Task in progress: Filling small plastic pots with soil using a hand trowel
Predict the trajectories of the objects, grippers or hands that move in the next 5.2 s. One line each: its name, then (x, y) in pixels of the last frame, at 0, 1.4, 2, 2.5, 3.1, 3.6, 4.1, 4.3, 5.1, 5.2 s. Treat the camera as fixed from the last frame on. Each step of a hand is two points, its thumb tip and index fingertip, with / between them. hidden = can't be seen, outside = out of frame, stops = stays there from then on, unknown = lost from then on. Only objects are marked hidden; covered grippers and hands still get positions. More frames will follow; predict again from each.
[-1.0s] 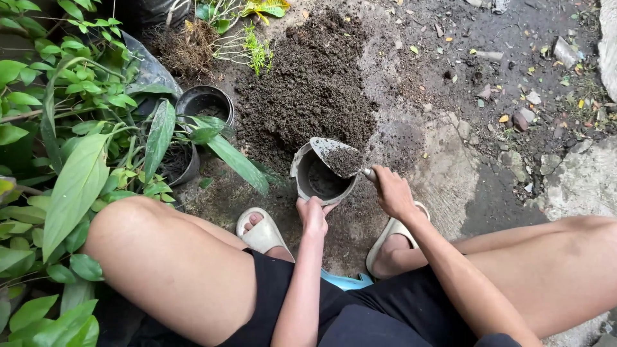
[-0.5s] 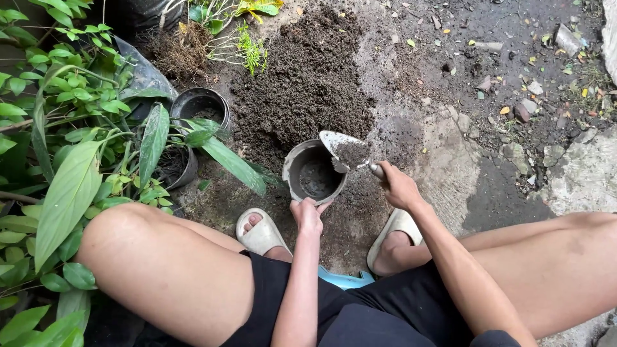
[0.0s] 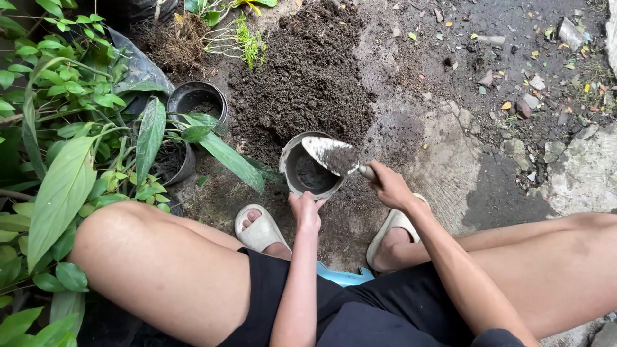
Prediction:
small gray plastic pot: (312, 167) (304, 168) (313, 166) (300, 167) (310, 169) (305, 168) stops
metal hand trowel: (337, 159) (370, 149) (336, 175) (366, 169) (348, 180) (356, 154) (362, 176) (366, 165) (365, 174) (364, 165)
left hand: (313, 194)/(297, 182) (305, 198)/(290, 189) (308, 196)/(287, 179) (300, 197)/(274, 184) (308, 198)/(285, 184) (304, 198)/(277, 186) stops
right hand: (370, 186)/(365, 169) (396, 177)/(393, 165) (367, 198)/(374, 199) (396, 193)/(403, 189) (377, 202)/(384, 197) (385, 185)/(391, 185) (390, 201)/(394, 197) (394, 191)/(400, 189) (395, 197)/(399, 192) (395, 192)/(400, 188)

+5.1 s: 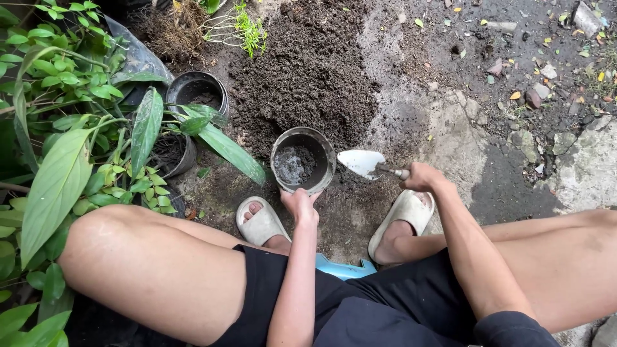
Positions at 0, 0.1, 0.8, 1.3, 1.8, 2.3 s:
small gray plastic pot: (303, 161) (303, 160) (299, 159) (311, 161) stops
metal hand trowel: (369, 165) (368, 156) (370, 161) (383, 124) (343, 155) (339, 160)
left hand: (303, 190)/(276, 181) (304, 190)/(277, 182) (302, 189)/(281, 184) (311, 191)/(286, 180) (319, 188)/(299, 176) (315, 194)/(302, 174)
right hand: (400, 189)/(403, 183) (400, 183)/(405, 179) (398, 189)/(403, 190) (385, 178)/(392, 177) (360, 191)/(374, 193) (369, 190)/(377, 187)

